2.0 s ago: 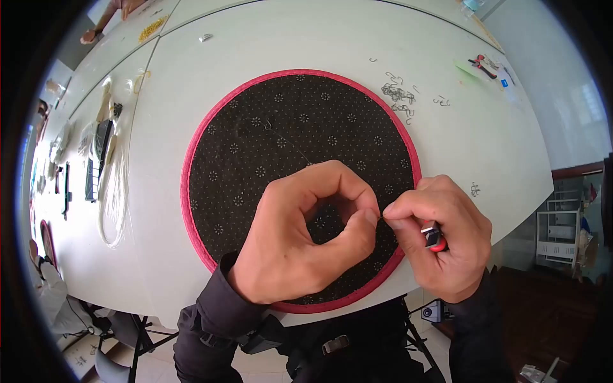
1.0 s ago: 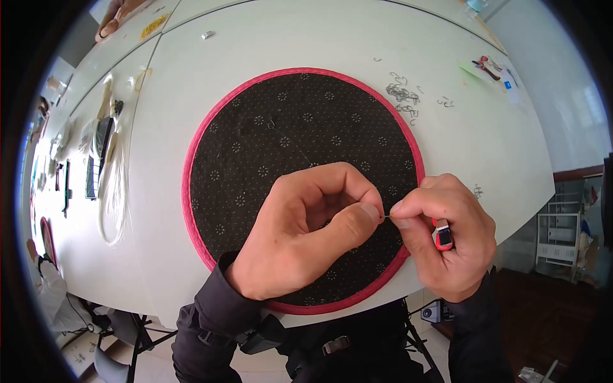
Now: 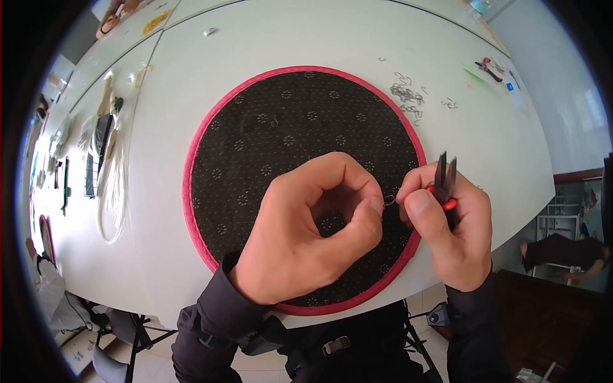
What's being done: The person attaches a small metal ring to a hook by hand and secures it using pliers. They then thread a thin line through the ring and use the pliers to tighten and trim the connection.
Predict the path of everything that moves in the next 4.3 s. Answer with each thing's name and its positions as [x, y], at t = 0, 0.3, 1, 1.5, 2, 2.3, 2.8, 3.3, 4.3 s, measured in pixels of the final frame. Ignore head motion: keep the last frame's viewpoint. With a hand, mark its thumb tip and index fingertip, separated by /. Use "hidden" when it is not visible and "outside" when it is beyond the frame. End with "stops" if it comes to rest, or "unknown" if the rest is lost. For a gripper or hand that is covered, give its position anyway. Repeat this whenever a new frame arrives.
red-handled pliers: [442, 194] [434, 185] [438, 193] [438, 203] [433, 219] [432, 225] [438, 217] [436, 190] [441, 206]
small metal fishing hook: [389, 200] [393, 203] [391, 206] [388, 210] [381, 219] [379, 218] [385, 211] [388, 200] [385, 200]
thin clear fishing line: [310, 157] [310, 156] [310, 152] [309, 154] [310, 160] [308, 159] [294, 143] hidden hidden
left hand: [375, 208]/[371, 208] [372, 210]/[367, 206] [368, 218]/[366, 208] [363, 221]/[365, 211] [366, 227]/[362, 224] [367, 222]/[366, 221] [371, 209]/[370, 210] [372, 203]/[366, 199] [369, 202]/[363, 198]
right hand: [408, 196]/[404, 203] [404, 191]/[400, 205] [402, 203]/[404, 205] [395, 209]/[403, 208] [388, 224]/[392, 210] [389, 223]/[391, 207] [388, 213]/[396, 202] [400, 195]/[397, 203] [391, 209]/[398, 204]

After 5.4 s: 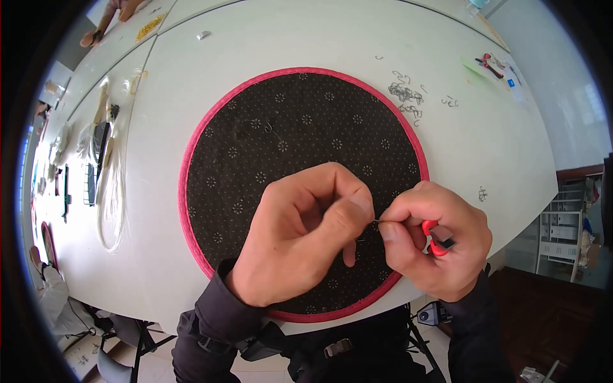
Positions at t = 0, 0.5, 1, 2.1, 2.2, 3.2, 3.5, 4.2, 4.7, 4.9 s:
red-handled pliers: [437, 240] [443, 228] [440, 221] [435, 214] [435, 212] [428, 203] [426, 215] [426, 199] [430, 200] [433, 196]
small metal fishing hook: [377, 221] [382, 215] [382, 216] [384, 217] [384, 216] [377, 198] [373, 198] [381, 201] [380, 198] [383, 194]
left hand: [359, 207]/[362, 213] [364, 217]/[365, 209] [366, 221]/[362, 212] [366, 225]/[363, 213] [367, 226]/[363, 213] [363, 198]/[360, 196] [364, 193]/[358, 194] [368, 203]/[364, 203] [364, 199]/[367, 200] [350, 199]/[364, 194]
right hand: [385, 231]/[392, 219] [388, 220]/[397, 212] [389, 221]/[394, 212] [388, 222]/[395, 218] [389, 223]/[395, 219] [385, 208]/[383, 212] [382, 221]/[386, 222] [383, 214]/[390, 212] [380, 210]/[385, 208] [384, 206]/[387, 206]

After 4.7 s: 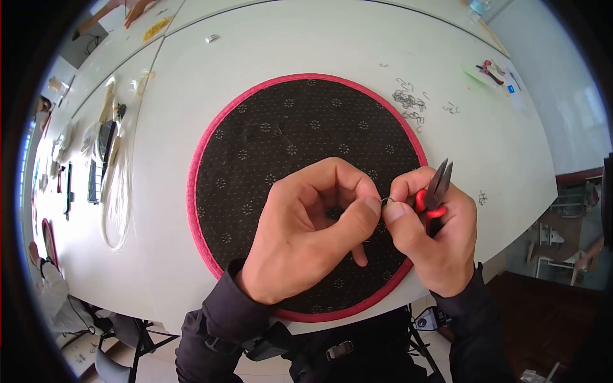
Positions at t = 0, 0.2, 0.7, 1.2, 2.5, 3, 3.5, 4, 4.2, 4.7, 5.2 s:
red-handled pliers: [432, 201] [435, 197] [436, 198] [436, 201] [431, 210] [434, 206] [437, 205] [436, 194] [439, 190] stops
small metal fishing hook: [386, 199] [389, 196] [387, 196] [384, 199] [380, 210] [380, 209] [381, 207] [392, 196] [395, 194] [392, 197] [392, 198]
left hand: [371, 200]/[374, 201] [358, 199]/[371, 195] [365, 198]/[372, 199] [366, 199]/[367, 202] [356, 203]/[365, 212] [343, 191]/[359, 205] [368, 204]/[367, 205] [372, 206]/[365, 196] [369, 207]/[364, 194] [365, 210]/[368, 196] [367, 216]/[366, 197]
right hand: [386, 211]/[390, 209] [389, 207]/[393, 207] [388, 204]/[391, 203] [387, 208]/[387, 199] [381, 217]/[385, 210] [384, 213]/[385, 208] [385, 214]/[390, 203] [399, 193]/[385, 197] [401, 191]/[388, 195] [400, 191]/[391, 193] [398, 194]/[393, 195]

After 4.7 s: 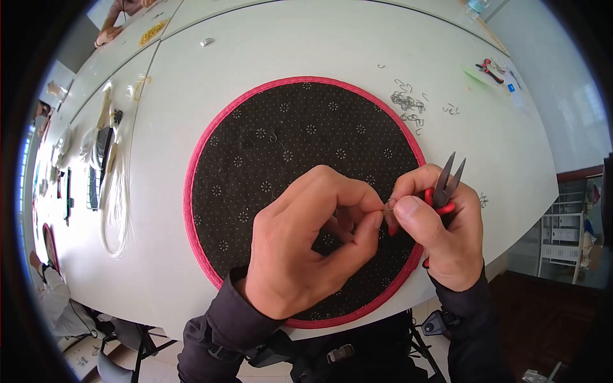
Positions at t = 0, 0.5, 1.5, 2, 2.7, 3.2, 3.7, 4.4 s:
red-handled pliers: [441, 198] [440, 200] [439, 214] [441, 212] [440, 213] [436, 208] [428, 201] [426, 197]
small metal fishing hook: [390, 206] [389, 206] [383, 217] [385, 215] [384, 214] [382, 213] [382, 209] [380, 207]
left hand: [362, 219]/[364, 206] [364, 226]/[363, 207] [363, 227]/[358, 219] [363, 231]/[361, 218] [364, 228]/[360, 213] stops
right hand: [397, 200]/[388, 201] [395, 203]/[391, 203] [387, 218]/[389, 212] [388, 215]/[391, 210] [389, 215]/[392, 209] [388, 213]/[389, 212] [386, 205]/[385, 210] [387, 201]/[384, 209]

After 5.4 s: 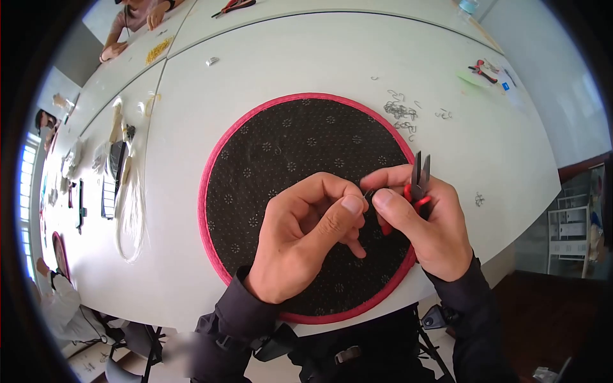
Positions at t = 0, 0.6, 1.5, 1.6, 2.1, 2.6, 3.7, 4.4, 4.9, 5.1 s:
red-handled pliers: [417, 193] [419, 193] [415, 199] [418, 196] [388, 200] [340, 202] [330, 217] [362, 193] [361, 190] [366, 188]
small metal fishing hook: [369, 192] [373, 199] [366, 204] [367, 202] [334, 172] [322, 165] [325, 170] [344, 182] [344, 184] [347, 186]
left hand: [355, 196]/[361, 204] [356, 205]/[367, 209] [350, 209]/[361, 206] [350, 205]/[359, 202] [315, 181]/[332, 183] [304, 174]/[327, 173] [308, 175]/[327, 191] [327, 184]/[340, 189] [331, 185]/[342, 190] [335, 188]/[345, 192]
right hand: [378, 195]/[371, 191] [380, 195]/[376, 201] [376, 199]/[372, 203] [377, 198]/[373, 202] [388, 207]/[375, 216] [354, 216]/[342, 217] [336, 236]/[339, 236] [366, 203]/[364, 215] [365, 207]/[362, 216] [370, 202]/[368, 215]

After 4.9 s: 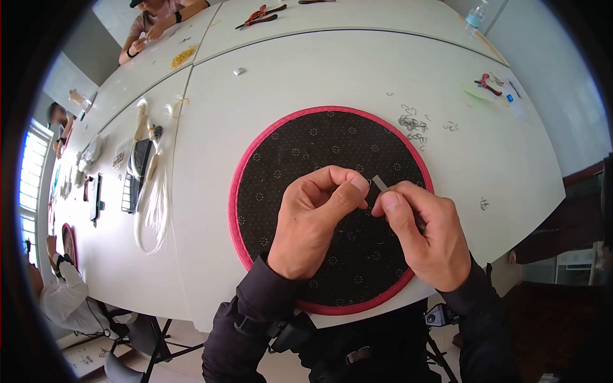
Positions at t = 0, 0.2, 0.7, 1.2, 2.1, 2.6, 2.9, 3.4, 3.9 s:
red-handled pliers: [382, 187] [386, 185] [420, 190] [424, 192] [529, 194] [545, 197] [562, 215] [559, 235] [555, 238]
small metal fishing hook: [369, 181] [371, 183] [386, 195] [389, 196] [511, 192] [530, 195] [544, 215] [539, 233] [535, 233]
left hand: [359, 182]/[367, 187] [361, 184]/[369, 189] [374, 196]/[378, 202] [375, 198]/[381, 200] [398, 215]/[396, 215] [466, 180]/[474, 157] [520, 212]/[521, 200] [528, 239]/[530, 228] [525, 241]/[526, 231]
right hand: [387, 199]/[383, 209] [390, 196]/[387, 209] [398, 197]/[396, 195] [400, 197]/[398, 194] [518, 191]/[515, 195] [536, 195]/[532, 198] [551, 216]/[548, 215] [546, 235]/[547, 233] [542, 235]/[544, 232]

